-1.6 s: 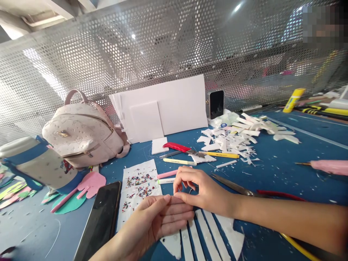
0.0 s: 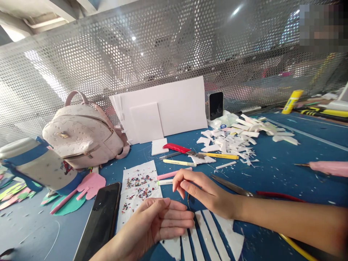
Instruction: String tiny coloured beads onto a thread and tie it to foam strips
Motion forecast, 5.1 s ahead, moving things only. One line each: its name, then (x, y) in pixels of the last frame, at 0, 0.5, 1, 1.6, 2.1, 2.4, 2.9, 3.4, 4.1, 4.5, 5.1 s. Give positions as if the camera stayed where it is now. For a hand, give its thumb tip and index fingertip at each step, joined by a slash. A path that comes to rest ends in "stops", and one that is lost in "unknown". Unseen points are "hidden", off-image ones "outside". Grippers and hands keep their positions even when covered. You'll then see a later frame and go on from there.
thin beaded thread: (189, 202) (189, 200) (185, 199) (184, 199) (183, 186) (186, 181) (186, 190) (188, 194) (188, 194) stops
left hand: (171, 197)/(186, 208) (170, 196)/(184, 207) (166, 191)/(179, 195) (165, 188)/(177, 192) (153, 180)/(172, 183) (153, 182)/(173, 183) (149, 182)/(168, 181) (144, 181)/(165, 176) stops
right hand: (182, 183)/(176, 193) (182, 181)/(176, 188) (176, 188)/(170, 190) (176, 194)/(172, 191) (177, 182)/(179, 185) (177, 186)/(179, 189) (178, 196)/(179, 200) (182, 193)/(185, 199) (182, 195)/(186, 200) (182, 194)/(184, 200) (183, 197)/(185, 203)

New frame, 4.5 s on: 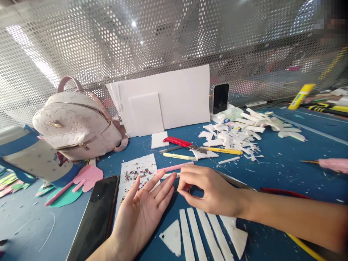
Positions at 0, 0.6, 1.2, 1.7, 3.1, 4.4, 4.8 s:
right hand: (184, 189)/(186, 196) (184, 192)/(187, 198) (184, 194)/(186, 198) (182, 195)/(184, 198) (180, 170)/(174, 167) (189, 155)/(173, 171) (189, 155)/(178, 178)

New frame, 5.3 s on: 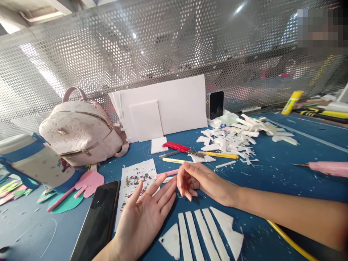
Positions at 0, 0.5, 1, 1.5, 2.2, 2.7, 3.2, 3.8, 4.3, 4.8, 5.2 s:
thin beaded thread: (182, 196) (178, 198) (179, 198) (178, 204) hidden hidden hidden hidden hidden hidden hidden
right hand: (183, 162)/(181, 186) (176, 194)/(168, 187) (177, 188)/(167, 189) (176, 194)/(173, 199) (178, 204)/(170, 204) (181, 199)/(182, 205) (183, 196)/(185, 205) (182, 203)/(184, 213) (179, 208)/(174, 211) (179, 203)/(176, 210) (178, 206)/(176, 212)

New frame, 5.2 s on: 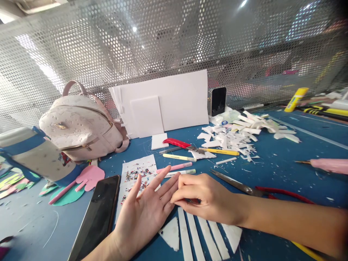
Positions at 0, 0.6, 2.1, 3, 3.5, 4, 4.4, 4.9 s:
thin beaded thread: hidden hidden hidden (188, 196) (184, 186) (184, 185) stops
left hand: (142, 172)/(171, 167) (143, 173)/(171, 167) (144, 172)/(172, 167) (138, 170)/(167, 160) (158, 181)/(168, 173) (167, 231)/(168, 233) (165, 218)/(167, 226) (167, 228)/(167, 231)
right hand: (178, 200)/(176, 206) (180, 201)/(174, 207) (176, 200)/(181, 207) (174, 201)/(172, 205) (177, 190)/(175, 193) (176, 189)/(177, 193) stops

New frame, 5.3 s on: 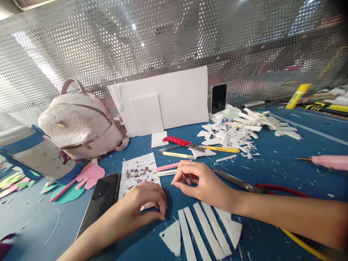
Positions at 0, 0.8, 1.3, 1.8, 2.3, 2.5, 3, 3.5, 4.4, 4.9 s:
thin beaded thread: (183, 179) (170, 191) stops
left hand: (165, 213)/(166, 219) (160, 192)/(158, 185) (163, 193)/(158, 183) stops

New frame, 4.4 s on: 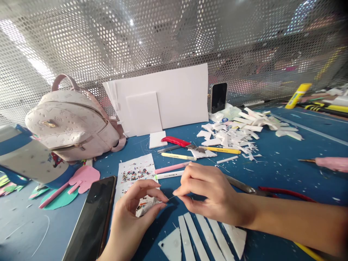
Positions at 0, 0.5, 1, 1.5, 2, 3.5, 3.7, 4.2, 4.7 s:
thin beaded thread: (172, 198) (172, 198) (172, 199) (172, 203) (173, 208) (192, 182) stops
left hand: (163, 200)/(158, 188) (162, 200)/(159, 188) (161, 200)/(160, 189) (165, 202)/(164, 193) (166, 206)/(166, 201) (135, 171)/(140, 168) (136, 171)/(140, 171) (137, 168)/(140, 170) (135, 165)/(136, 168)
right hand: (182, 191)/(180, 196) (183, 191)/(180, 197) (182, 192)/(180, 197) (180, 198)/(178, 201) (177, 207)/(177, 207) (178, 184)/(180, 188) stops

